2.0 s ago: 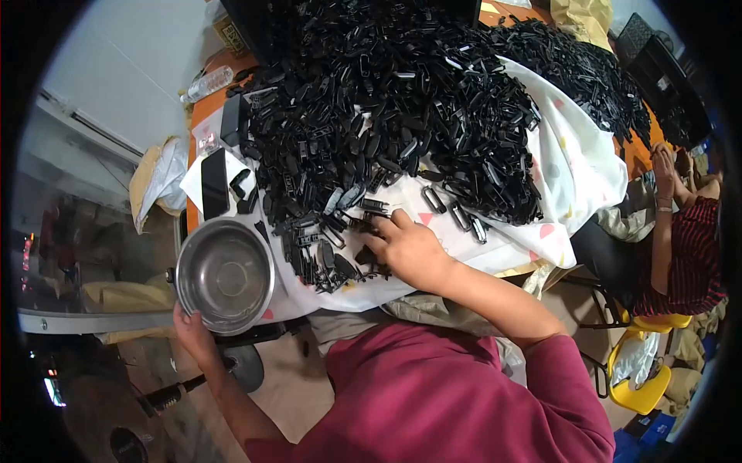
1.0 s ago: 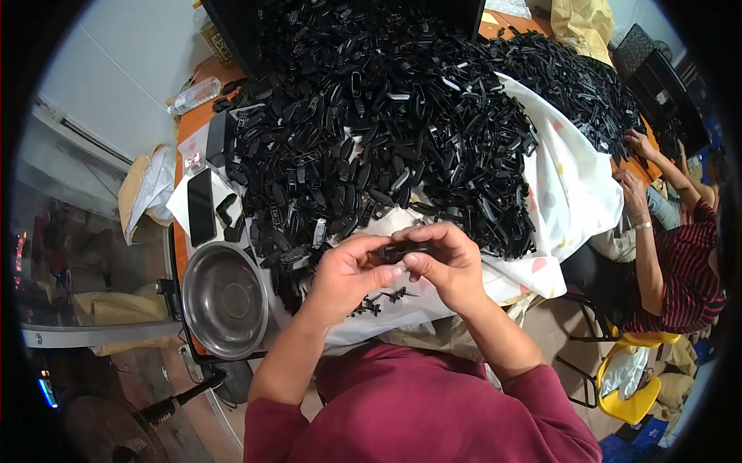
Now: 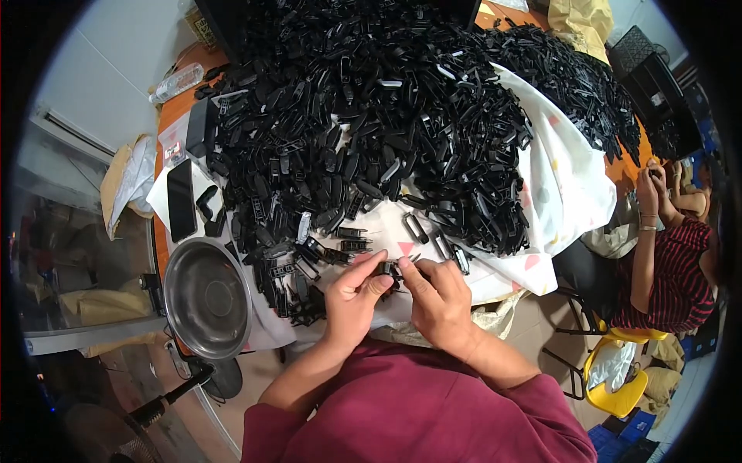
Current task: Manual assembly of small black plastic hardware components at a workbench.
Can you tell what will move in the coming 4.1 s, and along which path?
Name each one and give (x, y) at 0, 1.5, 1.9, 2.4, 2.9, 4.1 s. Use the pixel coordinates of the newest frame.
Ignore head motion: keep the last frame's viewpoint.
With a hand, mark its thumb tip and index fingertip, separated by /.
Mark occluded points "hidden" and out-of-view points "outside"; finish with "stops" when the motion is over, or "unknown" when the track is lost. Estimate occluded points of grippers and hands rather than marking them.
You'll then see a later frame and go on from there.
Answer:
black plastic clip body: (351, 233) hidden (361, 231) (388, 252) (394, 259) hidden
black plastic loop lever: (415, 228) (398, 229) (405, 229) (410, 250) (414, 259) hidden
left hand: (392, 279)/(383, 255) (350, 253)/(348, 245) (362, 249)/(353, 243) (392, 269)/(391, 238) (395, 273)/(391, 244) (275, 245)/(258, 238)
right hand: (418, 283)/(406, 260) (408, 236)/(402, 221) (417, 237)/(414, 226) (427, 251)/(418, 240) (424, 253)/(416, 252) (417, 209)/(420, 202)

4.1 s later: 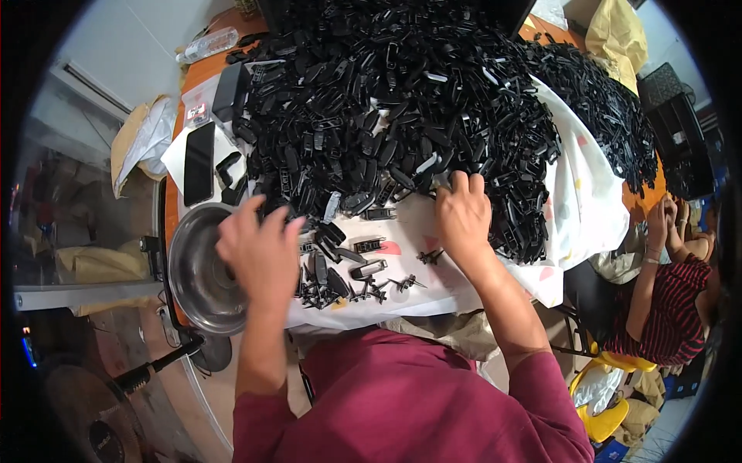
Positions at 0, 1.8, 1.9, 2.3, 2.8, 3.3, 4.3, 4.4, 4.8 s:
black plastic clip body: (377, 214) (377, 214) (377, 214) (377, 214) (381, 213) (402, 235) (405, 266) (401, 264) hidden
left hand: (296, 222)/(278, 213) (408, 261)/(411, 238) (406, 262)/(410, 241) (385, 238)/(395, 234) (373, 228)/(364, 217) (405, 249)/(398, 221) (392, 260)/(402, 250) (384, 259)/(402, 254) (320, 236)/(321, 239)
right hand: (442, 204)/(447, 198) (415, 263)/(421, 247) (414, 266)/(420, 249) (403, 262)/(408, 257) (460, 186)/(469, 179) (439, 250)/(424, 225) (408, 282)/(413, 269) (403, 284)/(408, 282) (447, 256)/(456, 245)

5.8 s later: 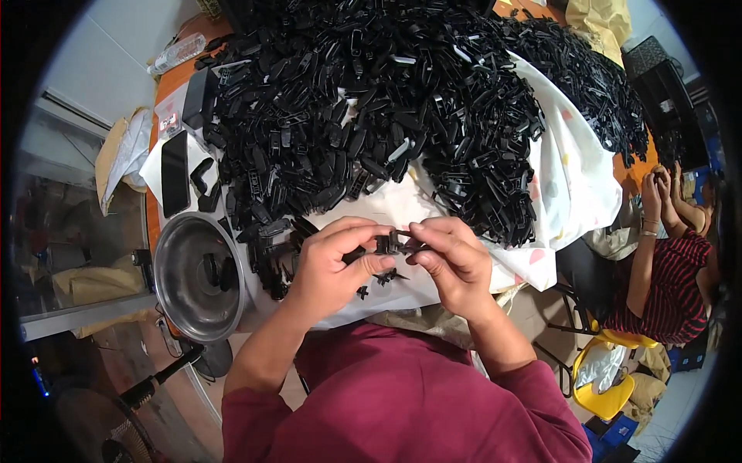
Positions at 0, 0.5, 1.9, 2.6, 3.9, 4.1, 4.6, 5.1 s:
black plastic clip body: (386, 243) (385, 262) hidden hidden hidden hidden hidden hidden
black plastic loop lever: (410, 242) (404, 262) hidden hidden hidden hidden hidden hidden
black plastic clip body: hidden hidden hidden hidden (405, 248) (398, 261) (409, 268) hidden
black plastic loop lever: hidden hidden (454, 237) (443, 240) (425, 249) (417, 261) (420, 272) hidden
left hand: (392, 264)/(385, 229) (388, 274)/(390, 246) (365, 166)/(345, 144) (388, 216)/(392, 206) (407, 270)/(410, 228) (400, 276)/(403, 239) (402, 268)/(406, 245) (389, 224)/(385, 223)
right hand: (416, 256)/(407, 232) (423, 269)/(407, 251) (455, 247)/(463, 232) (446, 252)/(454, 237) (433, 260)/(429, 237) (436, 272)/(423, 251) (410, 279)/(413, 253) (439, 234)/(438, 222)

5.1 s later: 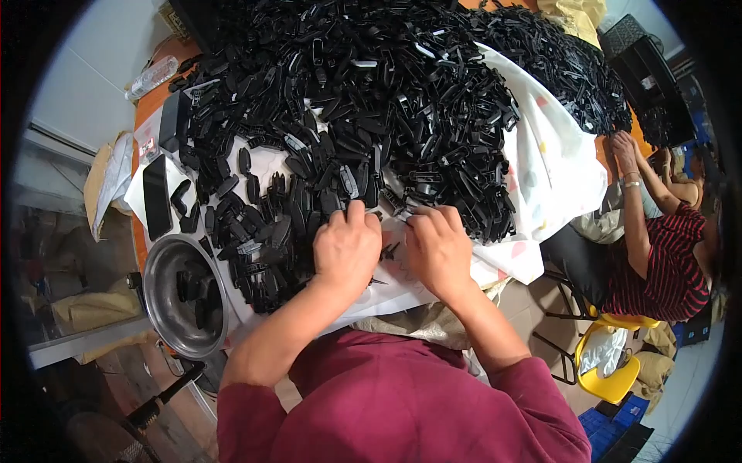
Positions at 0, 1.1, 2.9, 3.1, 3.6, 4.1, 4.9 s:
black plastic clip body: hidden (385, 251) (377, 265) hidden hidden hidden hidden
black plastic loop lever: (407, 213) (407, 251) (389, 269) hidden hidden hidden hidden
black plastic clip body: hidden hidden hidden hidden (399, 191) (394, 235) (383, 263)
black plastic loop lever: hidden hidden (426, 232) (426, 230) (427, 226) (417, 235) (394, 270)
left hand: (364, 229)/(360, 228) (398, 270)/(383, 239) (364, 263)/(371, 249) (321, 194)/(326, 192) (383, 196)/(383, 190) (390, 246)/(392, 220) (366, 255)/(373, 243)
right hand: (415, 235)/(413, 223) (417, 247)/(410, 244) (379, 268)/(380, 252) (403, 238)/(409, 215) (425, 237)/(433, 209) (433, 227)/(423, 227) (385, 282)/(391, 273)

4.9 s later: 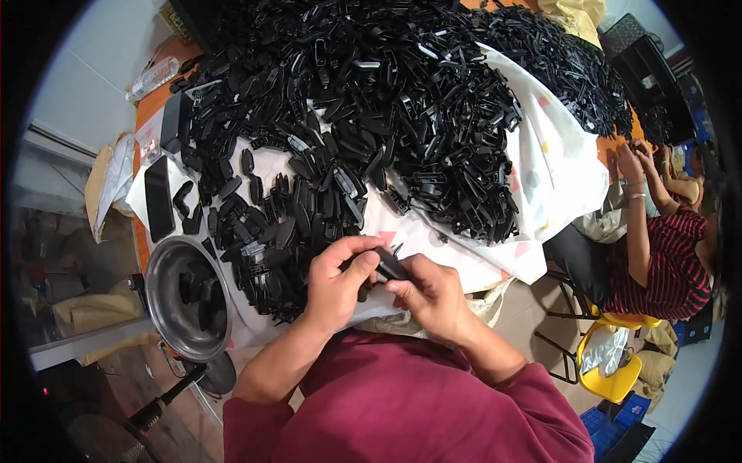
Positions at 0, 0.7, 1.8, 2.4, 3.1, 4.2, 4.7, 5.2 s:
black plastic loop lever: hidden (395, 230) (398, 246) hidden hidden hidden hidden hidden
black plastic clip body: hidden hidden hidden hidden (383, 218) (391, 245) (370, 282) (331, 261)
black plastic loop lever: hidden hidden hidden hidden (424, 221) (404, 252) (384, 287) (344, 267)
left hand: (372, 257)/(379, 245) (333, 215)/(342, 204) (394, 255)/(395, 235) (329, 190)/(324, 183) (381, 230)/(373, 224) (394, 255)/(390, 233) (357, 286)/(359, 269) (298, 250)/(305, 247)
right hand: (391, 283)/(396, 275) (398, 247)/(405, 238) (413, 269)/(409, 243) (360, 227)/(373, 215) (415, 236)/(425, 213) (412, 264)/(411, 244) (370, 300)/(376, 269) (357, 276)/(357, 253)

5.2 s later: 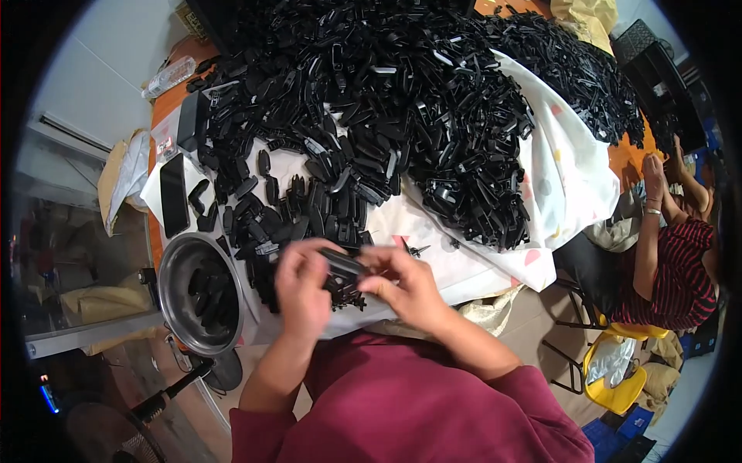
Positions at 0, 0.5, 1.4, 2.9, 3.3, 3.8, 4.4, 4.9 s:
black plastic loop lever: hidden hidden (436, 222) (386, 275) hidden hidden hidden hidden
black plastic clip body: hidden hidden hidden hidden hidden (394, 229) (389, 235) (392, 245)
black plastic loop lever: hidden hidden hidden hidden hidden (459, 208) (410, 242) (426, 243)
left hand: (309, 251)/(317, 248) (306, 221)/(304, 212) (364, 248)/(366, 242) (373, 273)/(380, 256) (371, 217)/(365, 208) (374, 232)/(376, 224) (386, 250)/(378, 228) (393, 262)/(387, 235)
right hand: (367, 278)/(368, 255) (385, 205)/(374, 191) (429, 226)/(433, 201) (389, 287)/(391, 269) (440, 216)/(446, 195) (435, 203)/(442, 190) (404, 249)/(406, 236) (432, 232)/(422, 235)

